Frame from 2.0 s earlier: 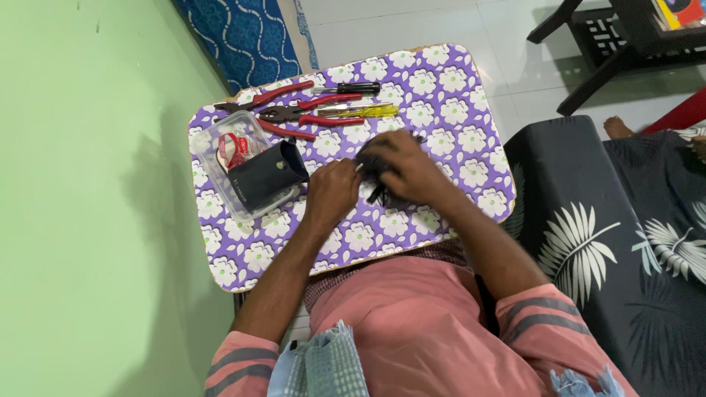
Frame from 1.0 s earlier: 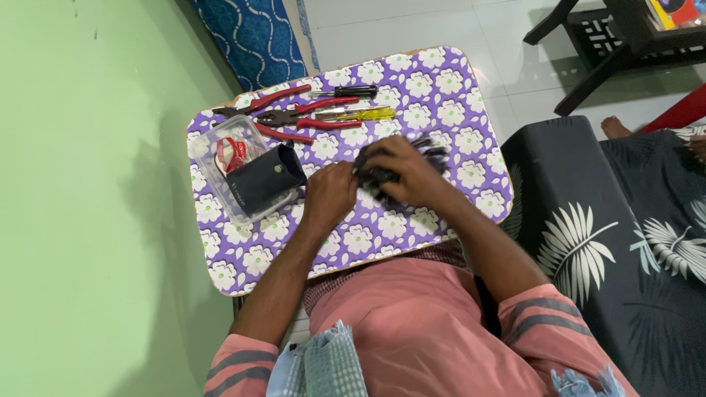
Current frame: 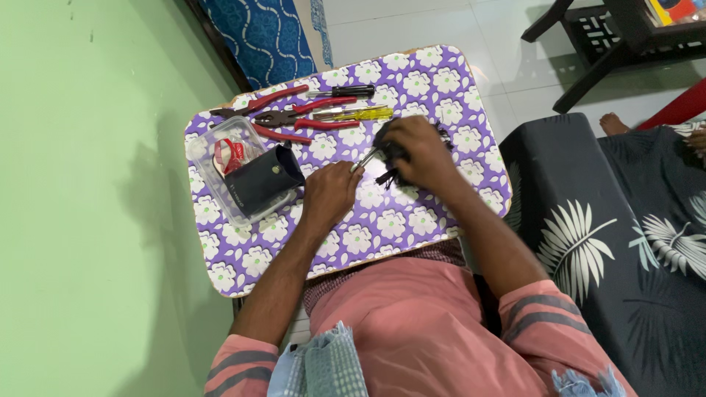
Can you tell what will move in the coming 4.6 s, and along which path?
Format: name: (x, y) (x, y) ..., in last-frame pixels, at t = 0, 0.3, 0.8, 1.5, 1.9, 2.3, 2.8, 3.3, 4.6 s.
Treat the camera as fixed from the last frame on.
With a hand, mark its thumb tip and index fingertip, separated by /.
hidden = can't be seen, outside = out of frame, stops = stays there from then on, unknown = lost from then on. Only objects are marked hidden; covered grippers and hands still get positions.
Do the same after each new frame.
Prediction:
black fringed cloth: (403, 150) (400, 151) (392, 167) (399, 156) (393, 163) (393, 164) (389, 171) (407, 156) (387, 172)
silver open-end wrench: (370, 157) (371, 156) (369, 157) (367, 159) (364, 162) (362, 165) (359, 169) (372, 161) (357, 170)
right hand: (398, 158)/(386, 138) (402, 155)/(391, 136) (379, 177)/(369, 155) (392, 167)/(378, 146) (380, 174)/(364, 153) (381, 178)/(364, 157) (381, 176)/(371, 158) (397, 162)/(394, 143) (384, 183)/(368, 163)

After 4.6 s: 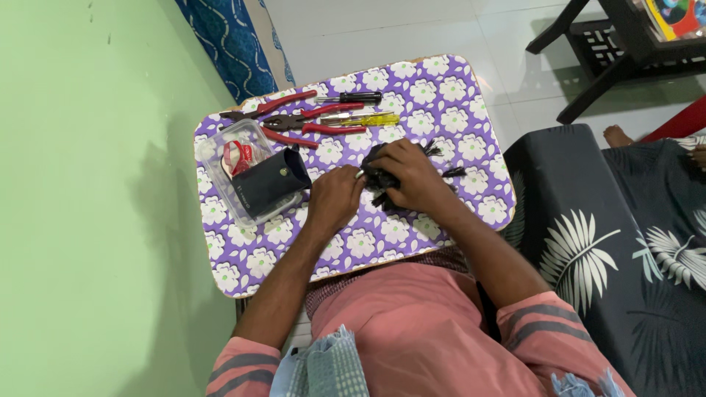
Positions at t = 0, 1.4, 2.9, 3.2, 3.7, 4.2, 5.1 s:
black fringed cloth: (393, 176) (402, 174) (409, 166) (410, 169) (404, 162) (388, 182) (409, 159)
silver open-end wrench: (363, 173) (369, 174) (377, 163) (377, 164) (372, 164) (373, 163) (375, 159)
left hand: (365, 178)/(358, 178) (365, 177)/(367, 166) (366, 177)/(358, 182) (367, 177)/(358, 182) (367, 180)/(367, 163) (358, 178)/(357, 175) (362, 176)/(361, 168)
right hand: (389, 188)/(374, 166) (388, 179)/(378, 150) (406, 165)/(390, 140) (404, 163)/(388, 142) (394, 163)/(385, 140) (386, 184)/(371, 166) (407, 159)/(394, 140)

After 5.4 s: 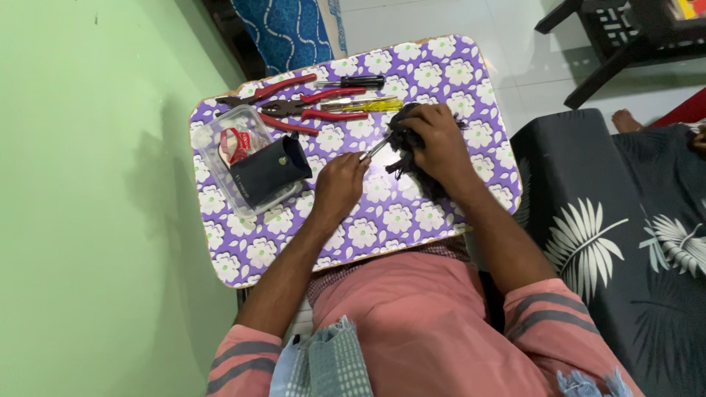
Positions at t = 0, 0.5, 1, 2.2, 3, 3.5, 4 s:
black fringed cloth: (415, 146) (391, 163) (406, 159) (397, 170) (397, 165) (410, 159) (421, 147)
left hand: (367, 162)/(363, 160) (366, 163)/(359, 164) (370, 162)/(362, 167) (368, 169)/(365, 144) (374, 174)/(365, 148) stops
right hand: (413, 139)/(400, 122) (390, 173)/(372, 152) (397, 150)/(382, 137) (390, 179)/(369, 156) (382, 173)/(377, 147) (406, 161)/(391, 133) (411, 146)/(408, 118)

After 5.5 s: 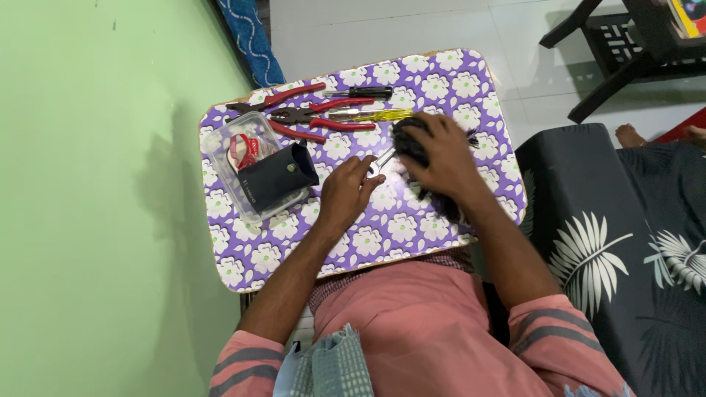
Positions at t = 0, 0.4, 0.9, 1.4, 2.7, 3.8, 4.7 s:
black fringed cloth: (422, 157) (427, 154) (405, 171) (418, 168) (405, 94) (389, 162) (416, 134)
silver open-end wrench: (387, 157) (387, 153) (374, 168) (382, 159) (387, 154) (367, 165) (383, 151)
yellow-handled screwdriver: (382, 116) (382, 116) (382, 116) (382, 116) (362, 84) (373, 87) (373, 87)
right hand: (404, 163)/(408, 130) (410, 160)/(406, 134) (399, 180)/(385, 160) (412, 166)/(405, 149) (379, 95)/(386, 72) (386, 178)/(385, 155) (411, 146)/(407, 124)

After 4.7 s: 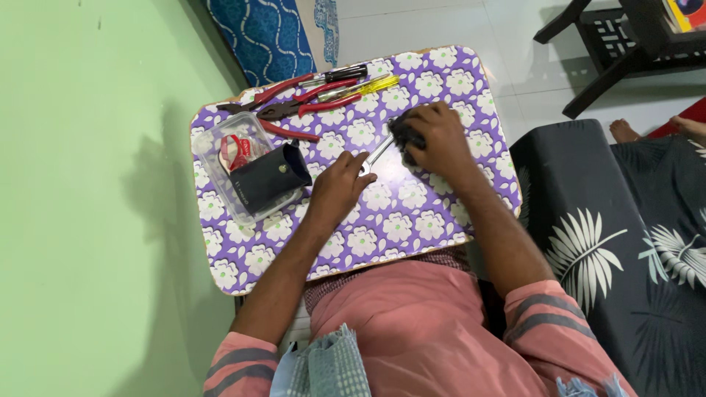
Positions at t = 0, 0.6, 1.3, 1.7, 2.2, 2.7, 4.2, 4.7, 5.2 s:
black fringed cloth: (413, 132) (390, 154) (388, 156) (391, 152) (416, 130) (394, 156) (416, 140) (418, 142) (418, 130)
silver open-end wrench: (381, 150) (366, 160) (368, 158) (371, 157) (380, 147) (371, 160) (378, 149) stops
right hand: (409, 145)/(404, 123) (389, 166)/(379, 139) (389, 163)/(379, 143) (388, 161)/(377, 139) (414, 137)/(411, 115) (391, 165)/(387, 149) (404, 146)/(393, 123) (410, 180)/(392, 134) (406, 143)/(398, 128)

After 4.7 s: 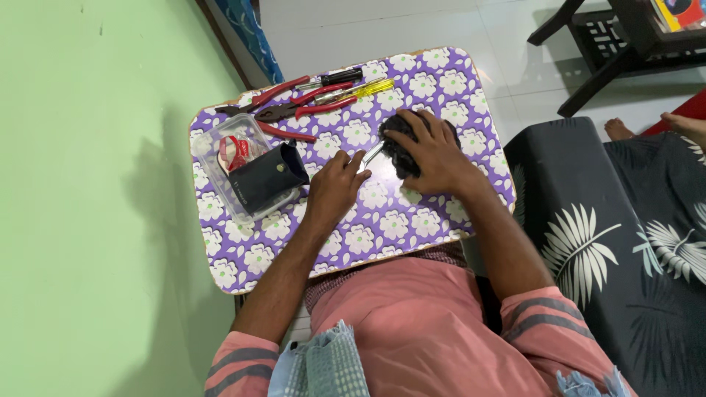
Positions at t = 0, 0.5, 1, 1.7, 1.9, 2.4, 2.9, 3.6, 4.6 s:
black fringed cloth: (415, 143) (415, 132) (394, 154) (414, 137) (395, 150) (414, 134) (387, 160) (416, 145) (401, 149)
silver open-end wrench: (375, 151) (378, 150) (366, 163) (376, 151) (369, 160) (375, 151) stops
right hand: (408, 181)/(389, 136) (403, 145)/(395, 129) (381, 171)/(372, 153) (397, 153)/(392, 134) (385, 163)/(378, 148) (397, 150)/(395, 131) (379, 180)/(368, 162) (399, 163)/(393, 138) (395, 163)/(386, 141)

